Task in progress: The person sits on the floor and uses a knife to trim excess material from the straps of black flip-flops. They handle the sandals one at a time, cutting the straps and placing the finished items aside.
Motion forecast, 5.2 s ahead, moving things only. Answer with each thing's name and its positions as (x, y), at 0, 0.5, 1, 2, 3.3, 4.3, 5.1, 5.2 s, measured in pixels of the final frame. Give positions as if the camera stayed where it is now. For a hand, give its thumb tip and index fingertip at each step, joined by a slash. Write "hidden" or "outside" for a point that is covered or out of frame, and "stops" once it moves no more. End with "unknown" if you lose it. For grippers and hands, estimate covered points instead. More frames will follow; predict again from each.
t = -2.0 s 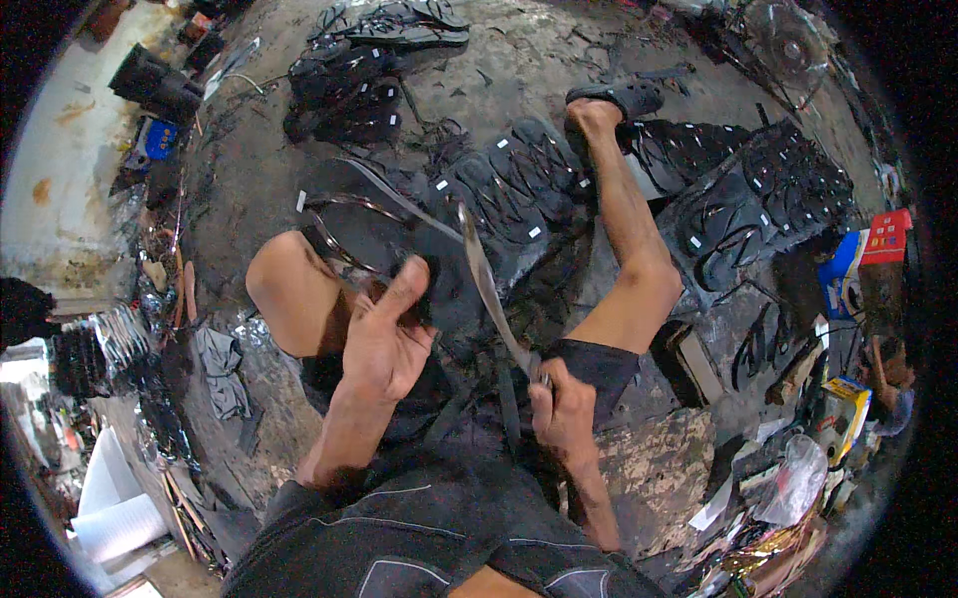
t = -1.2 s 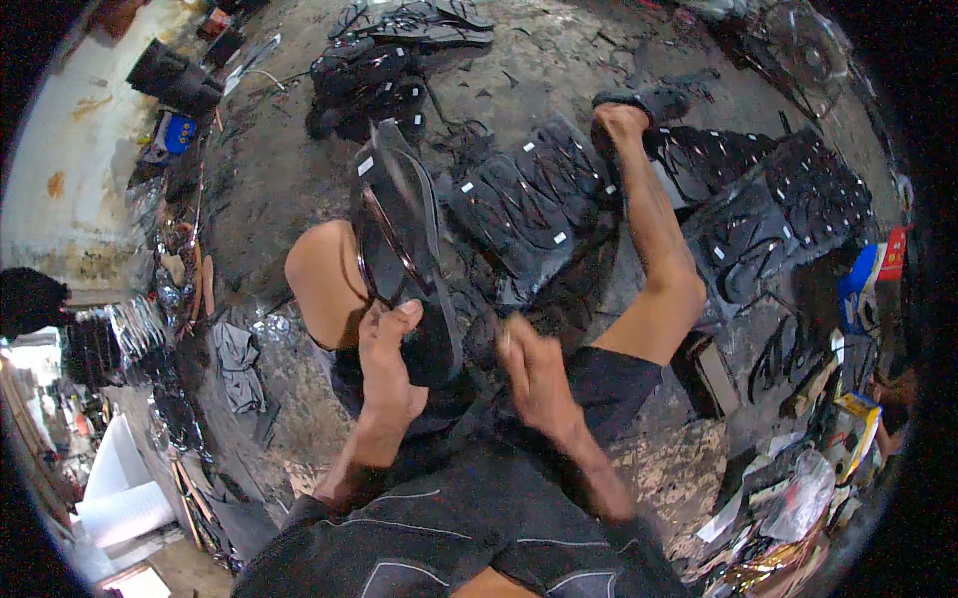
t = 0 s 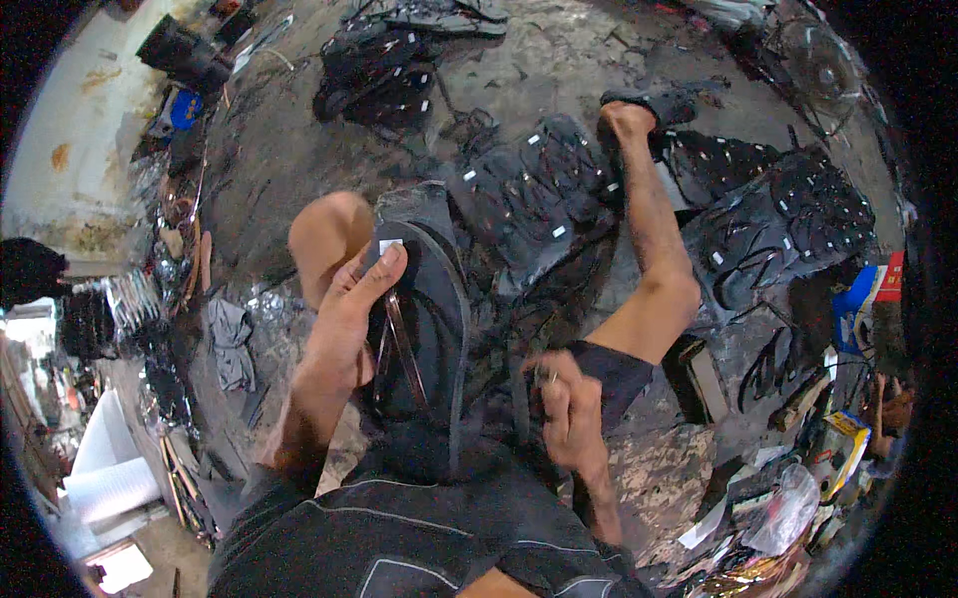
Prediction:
long knife: (524, 332) (419, 256) (552, 226) (432, 253) (530, 279) (485, 208) (477, 200) (497, 137)
black flip-flop: (419, 336) (433, 353) (402, 288) (411, 283) hidden hidden hidden (449, 20)
black flip-flop: (486, 212) (486, 212) (486, 212) (486, 212) (463, 231) (478, 237) (437, 274) (425, 269)
black flip-flop: (522, 197) (522, 197) (522, 197) (522, 197) (504, 198) (513, 208) (541, 215) (532, 213)
black flip-flop: (554, 175) (554, 175) (554, 175) (554, 175) (547, 181) (553, 191) (573, 190) (560, 188)
rubber sheet with black flip-flops: (557, 176) (557, 176) (557, 176) (557, 176) (564, 197) (565, 206) (581, 190) (567, 188)
left hand: (396, 248)/(415, 242) (440, 297)/(442, 287) (408, 233)/(441, 203) (433, 331)/(416, 297) (470, 215)/(471, 244) (473, 230)/(485, 255) (435, 302)/(430, 300) (436, 308)/(409, 286)
right hand: (544, 376)/(530, 371) (496, 315)/(501, 295) (542, 285)/(539, 257) (505, 320)/(503, 328) (545, 349)/(556, 361) (511, 257)/(519, 254) (469, 216)/(469, 239) (465, 185)/(452, 210)

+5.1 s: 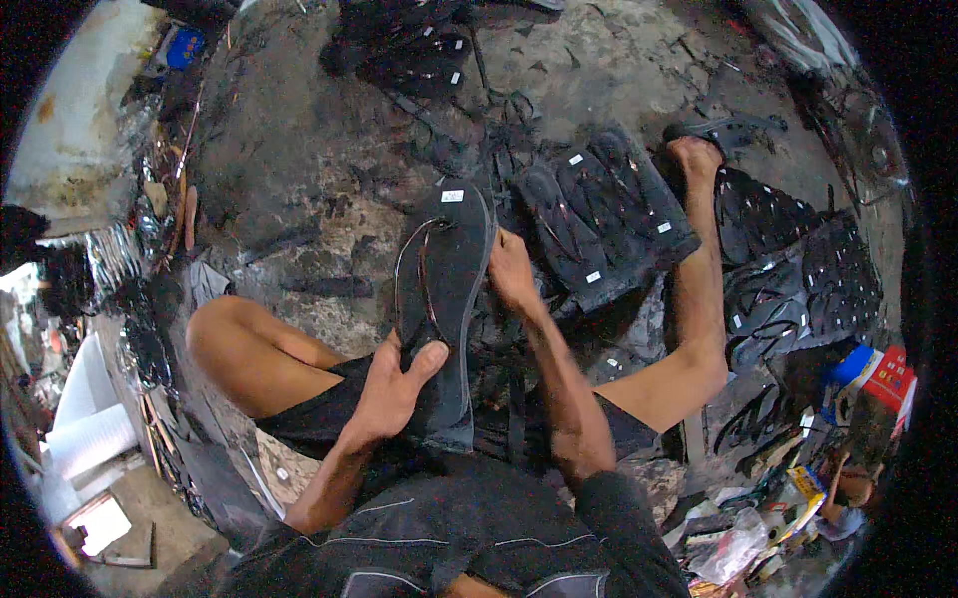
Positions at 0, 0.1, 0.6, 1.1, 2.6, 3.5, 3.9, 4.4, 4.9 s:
long knife: (493, 202) (534, 146) (470, 353) (458, 297) (455, 260) (426, 244) (611, 176) (486, 403) (394, 298)
black flip-flop: (442, 299) (430, 296) (419, 405) (440, 422) (416, 279) (412, 318) (449, 330) (423, 412) (419, 397)
black flip-flop: (563, 232) (564, 253) stops
left hand: (439, 344)/(431, 325) (440, 354)/(409, 313) (384, 350)/(403, 318) (461, 386)/(455, 346) (475, 391)/(457, 313) (433, 395)/(421, 350) (458, 354)/(442, 302) (406, 349)/(429, 319) (434, 347)/(436, 295)
right hand: (482, 222)/(477, 244) (488, 203)/(466, 224) (519, 448)/(523, 434) (525, 398)/(542, 383) (540, 366)/(554, 353) (487, 339)/(494, 333) (495, 298)/(505, 268) (513, 468)/(521, 464) (518, 353)/(542, 292)

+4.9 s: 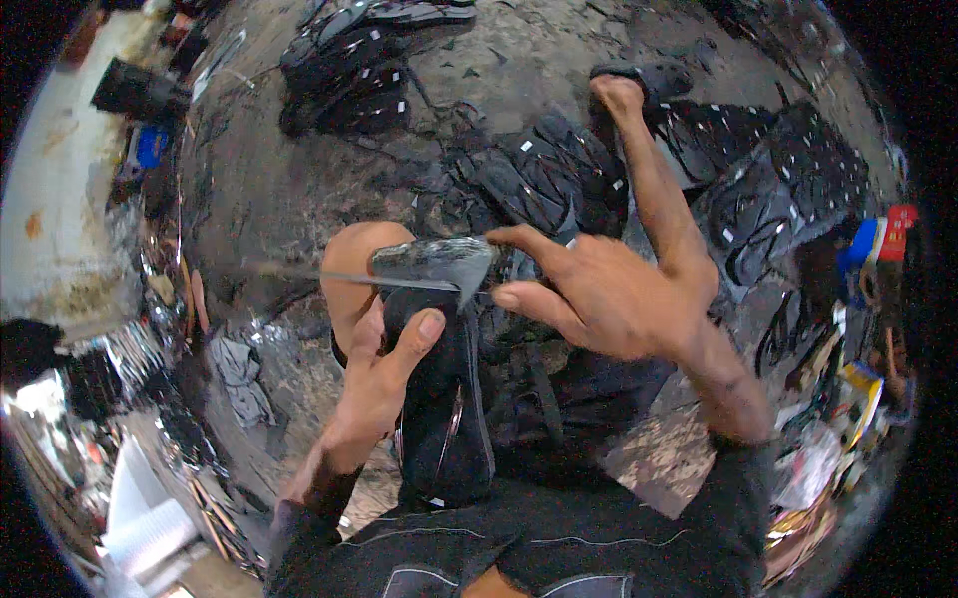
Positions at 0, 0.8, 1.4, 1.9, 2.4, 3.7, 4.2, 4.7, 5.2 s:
long knife: (392, 281) (568, 296) (525, 295) (751, 267) (587, 295) (482, 230) (593, 124) (517, 356) (431, 233)
black flip-flop: (442, 381) (425, 235) (438, 292) (423, 138) (414, 33) stops
black flip-flop: (516, 197) (516, 197) (516, 197) (503, 205) (456, 230) (474, 247) (501, 283) (450, 384) (461, 375)
black flip-flop: (554, 179) (554, 179) (554, 179) (541, 176) (500, 206) (525, 233) (571, 221) stops
rubber sheet with black flip-flops: (566, 176) (566, 176) (566, 176) (544, 169) (529, 206) (560, 222) (595, 215) stops
left hand: (435, 312)/(431, 278) (430, 247)/(438, 224) (487, 344)/(460, 311) (554, 230)/(500, 245) (478, 235)/(460, 257) (473, 257)/(477, 274) (517, 379)/(467, 323) (412, 294)/(437, 282) (465, 299)/(461, 273)
right hand: (509, 297)/(522, 249) (554, 359)/(561, 343) (559, 337)/(549, 332) (726, 319)/(695, 323) (589, 343)/(591, 343) (521, 264)/(528, 258) (516, 190)/(514, 194) (562, 432)/(565, 427) (533, 274)/(552, 274)

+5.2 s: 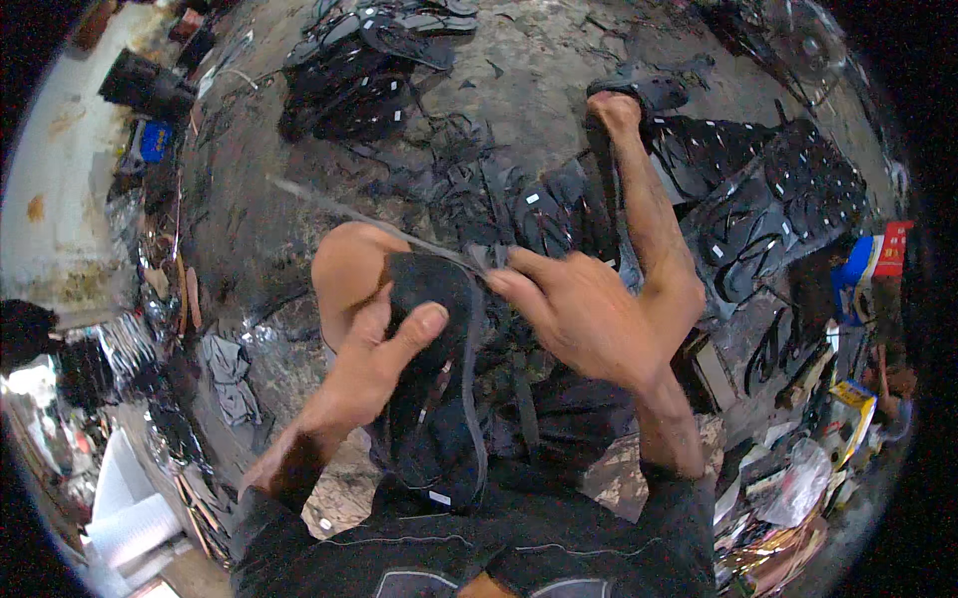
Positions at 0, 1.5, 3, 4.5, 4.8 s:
long knife: (407, 239) (459, 280) (542, 185) (550, 181) (523, 359)
black flip-flop: (434, 381) (405, 268) (442, 371) (384, 281) (405, 308)
left hand: (435, 304)/(436, 280) (460, 323)/(439, 291) (432, 315)/(411, 275) (376, 267)/(400, 234) (381, 293)/(407, 275)
right hand: (505, 282)/(527, 283) (544, 369)/(555, 361) (463, 307)/(481, 267) (537, 315)/(535, 285) (557, 435)/(561, 427)

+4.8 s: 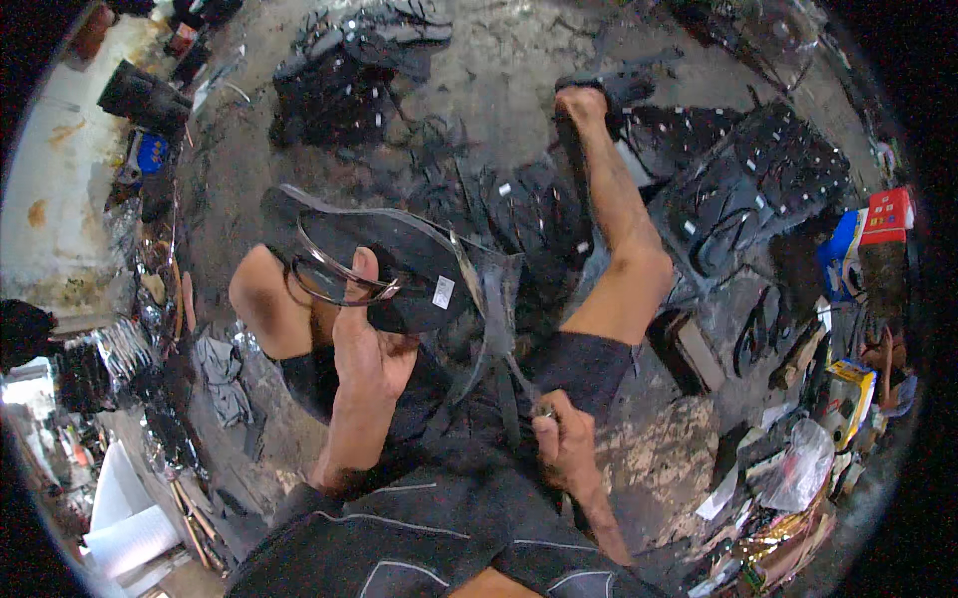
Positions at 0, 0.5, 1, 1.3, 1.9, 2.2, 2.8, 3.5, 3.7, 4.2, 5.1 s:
long knife: (497, 332) (409, 251) (737, 311) (672, 276) (516, 281) (498, 258) (470, 206) (471, 199) (480, 136) (479, 315) (521, 174)
black flip-flop: (374, 266) (377, 287) (395, 61) stops
black flip-flop: (519, 221) (519, 221) (519, 221) (521, 206) (437, 203) (430, 202) (417, 197) (415, 209) (367, 214) (310, 427) (362, 230)
rubber sheet with black flip-flops: (542, 217) (542, 217) (542, 217) (537, 207) (490, 211) (496, 212) (508, 208) (530, 232) (515, 214) stops
left hand: (356, 260)/(382, 247) (399, 317)/(378, 284) (534, 252)/(492, 256) (528, 221)/(490, 230) (470, 235)/(468, 257) (473, 242)/(462, 271) (470, 237)/(479, 262) (419, 291)/(431, 309) (414, 318)/(396, 308) (357, 275)/(373, 263) (319, 210)/(293, 183)
right hand: (534, 407)/(540, 401) (472, 332)/(472, 314) (735, 339)/(710, 333) (636, 311)/(626, 309) (531, 329)/(547, 342) (525, 290)/(553, 309) (504, 270)/(514, 263) (467, 218)/(468, 232) (448, 192)/(430, 211) (511, 368)/(509, 360) (533, 199)/(517, 215)

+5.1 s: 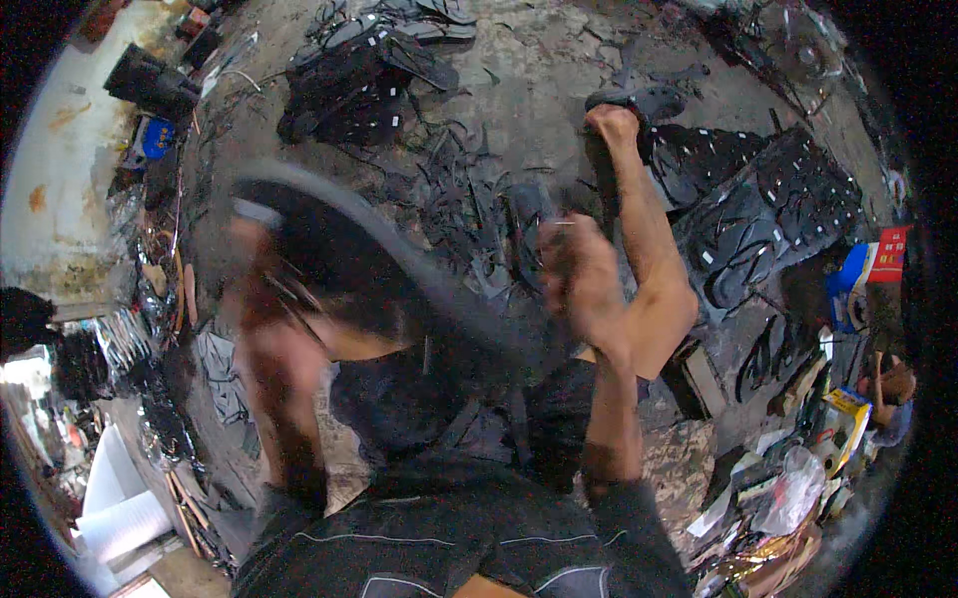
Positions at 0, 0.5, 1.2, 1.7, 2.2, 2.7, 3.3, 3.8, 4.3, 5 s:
long knife: (546, 202) (516, 360) (488, 288) (414, 263) (512, 153) (478, 402) (373, 282) (511, 225) (470, 276) (551, 308)
black flip-flop: (382, 277) (389, 266) (394, 301) (402, 309) (431, 320) (410, 411) (409, 379) (369, 204) (387, 292) (286, 88)
left hand: (330, 241)/(299, 204) (431, 296)/(433, 275) (420, 351)/(407, 323) (421, 363)/(416, 335) (437, 352)/(382, 276) (375, 318)/(398, 299) (427, 326)/(417, 271) (436, 194)/(422, 185) (422, 310)/(423, 283) (263, 89)/(298, 84)
right hand: (559, 231)/(538, 243) (537, 445)/(543, 439) (511, 375)/(511, 371) (481, 354)/(487, 352) (446, 251)/(458, 239) (521, 470)/(522, 459) (478, 292)/(490, 280) (525, 258)/(508, 272) (537, 379)/(554, 373) (554, 343)/(565, 331)

